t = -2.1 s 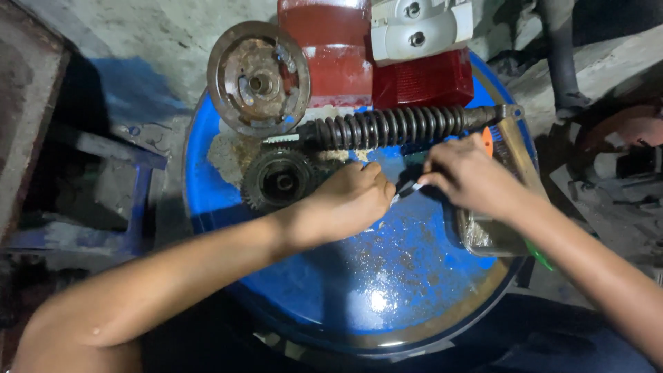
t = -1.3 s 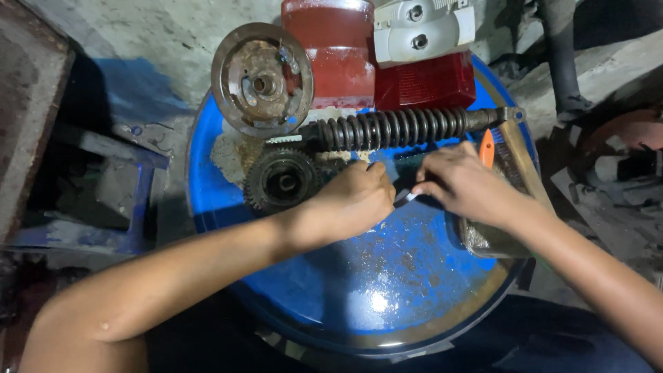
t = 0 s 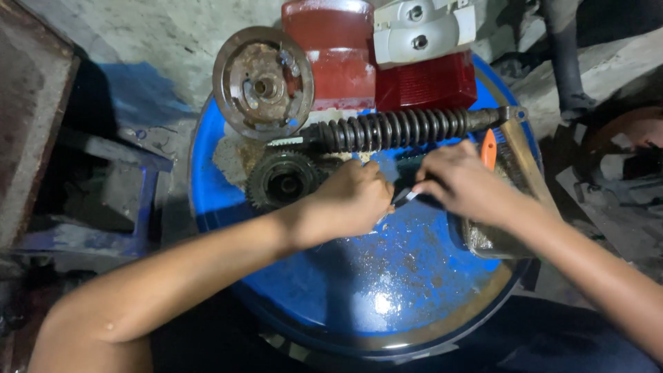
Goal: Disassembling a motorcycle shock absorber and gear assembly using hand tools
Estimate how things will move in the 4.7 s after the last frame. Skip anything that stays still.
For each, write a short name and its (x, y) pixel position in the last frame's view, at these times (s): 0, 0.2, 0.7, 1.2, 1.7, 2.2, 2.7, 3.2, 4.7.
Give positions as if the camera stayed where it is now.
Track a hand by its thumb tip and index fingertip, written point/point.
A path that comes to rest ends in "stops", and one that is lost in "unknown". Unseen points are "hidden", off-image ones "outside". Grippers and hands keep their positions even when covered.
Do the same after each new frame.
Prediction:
black and white toothbrush: (405, 198) (410, 193) (413, 191) (415, 189) (410, 189) (400, 199) (397, 205) (402, 205) (416, 188)
left hand: (391, 210)/(377, 200) (391, 208)/(374, 204) (395, 206)/(375, 202) (400, 207)/(383, 186) (379, 200)/(379, 202) (382, 189)/(371, 206) (379, 206)/(378, 202) (386, 203)/(380, 205) (388, 198)/(391, 198)
right hand: (414, 196)/(424, 185) (419, 189)/(430, 175) (422, 186)/(432, 174) (424, 187)/(438, 172) (422, 186)/(432, 173) (410, 195)/(420, 183) (408, 199)/(417, 186) (408, 199)/(420, 190) (423, 185)/(434, 171)

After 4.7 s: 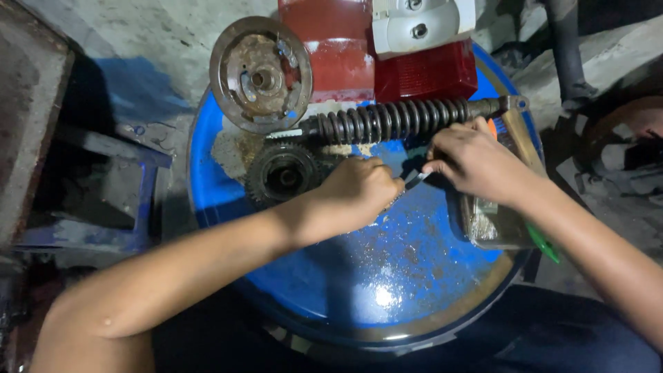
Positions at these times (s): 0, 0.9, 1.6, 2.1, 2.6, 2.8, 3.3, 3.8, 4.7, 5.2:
black and white toothbrush: (416, 179) (406, 191) (411, 188) (407, 193) (401, 198) (417, 187) (415, 186) (406, 195) (406, 198) (406, 201)
left hand: (388, 190)/(391, 190) (387, 198)/(389, 189) stops
right hand: (423, 175)/(434, 161) (415, 186)/(426, 176) (420, 183)/(433, 173) (412, 189)/(431, 180) (409, 194)/(425, 183) (426, 182)/(442, 172) (425, 181)/(439, 169) (410, 192)/(425, 181) (413, 195)/(425, 187) (412, 197)/(423, 187)

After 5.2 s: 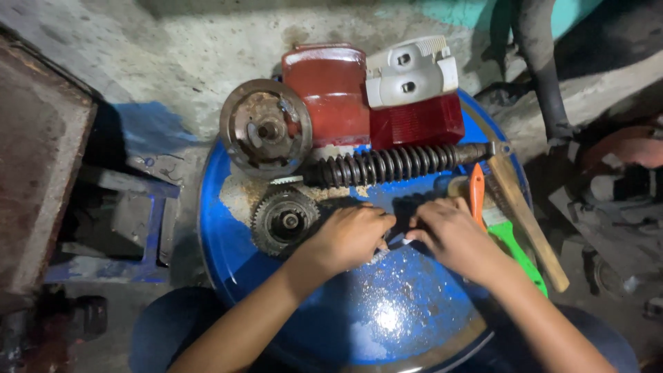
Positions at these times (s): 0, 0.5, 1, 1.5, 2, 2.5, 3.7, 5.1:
black and white toothbrush: (400, 241) (408, 232) (411, 232) (410, 237) (398, 246) (405, 241) (404, 247) (400, 239)
right hand: (406, 238)/(416, 229) (417, 230)/(428, 218) (422, 228)/(434, 219) (422, 233)/(434, 223) (408, 243)/(420, 235) (419, 237)/(428, 229) (421, 250)/(433, 243) (435, 241)/(420, 238)

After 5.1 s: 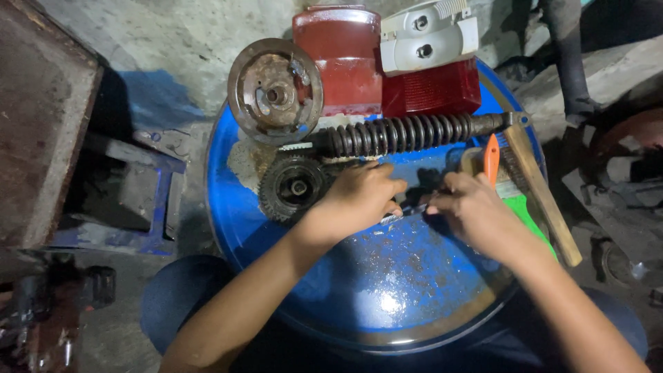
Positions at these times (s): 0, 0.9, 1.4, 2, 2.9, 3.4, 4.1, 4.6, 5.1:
black and white toothbrush: (409, 212) (411, 207) (407, 211) (406, 213) (405, 214) (412, 211) (409, 213) (411, 211) (423, 201)
right hand: (445, 215)/(430, 211) (438, 210)/(426, 206) (427, 214)/(420, 211) (428, 215)/(421, 215) (431, 217)/(426, 215) (435, 214)/(426, 210) (426, 219)/(422, 212) (428, 216)/(424, 213) (438, 206)/(434, 202)

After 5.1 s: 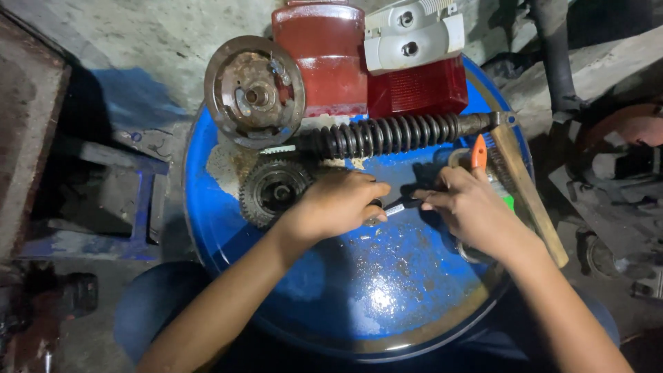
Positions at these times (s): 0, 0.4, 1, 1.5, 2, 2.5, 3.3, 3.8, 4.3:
black and white toothbrush: (410, 204) (404, 213) (399, 218) (425, 194) (408, 203) (402, 211) (408, 199) stops
right hand: (426, 210)/(422, 205) (422, 218)/(416, 215) (418, 223)/(413, 221) (450, 200)/(439, 187) (424, 232)/(408, 215) (433, 232)/(412, 219) (418, 223)/(406, 217) (416, 222)/(406, 212) (426, 229)/(412, 212)

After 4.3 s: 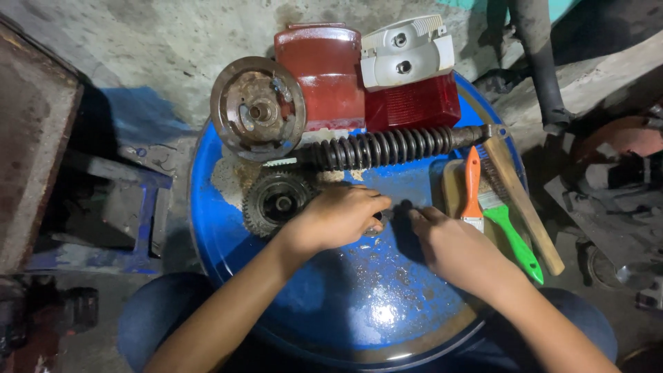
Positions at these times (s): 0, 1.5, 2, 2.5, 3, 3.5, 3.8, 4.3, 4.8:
black and white toothbrush: (406, 209) hidden hidden (419, 208) (423, 210) (421, 204) (431, 193) (429, 187) (422, 197)
small flanged metal shaft: (376, 221) (378, 221) (383, 189) (389, 185) stops
left hand: (382, 225)/(386, 212) (380, 218)/(377, 209) (374, 184)/(376, 180) (365, 178)/(375, 174) (368, 183)/(380, 179) stops
right hand: (424, 238)/(409, 222) (474, 230)/(456, 223) (478, 211)/(468, 211) (441, 227)/(431, 210) (437, 228)/(429, 213) (439, 222)/(432, 206) (447, 209)/(440, 194) (446, 203)/(438, 188) (438, 210)/(429, 195)

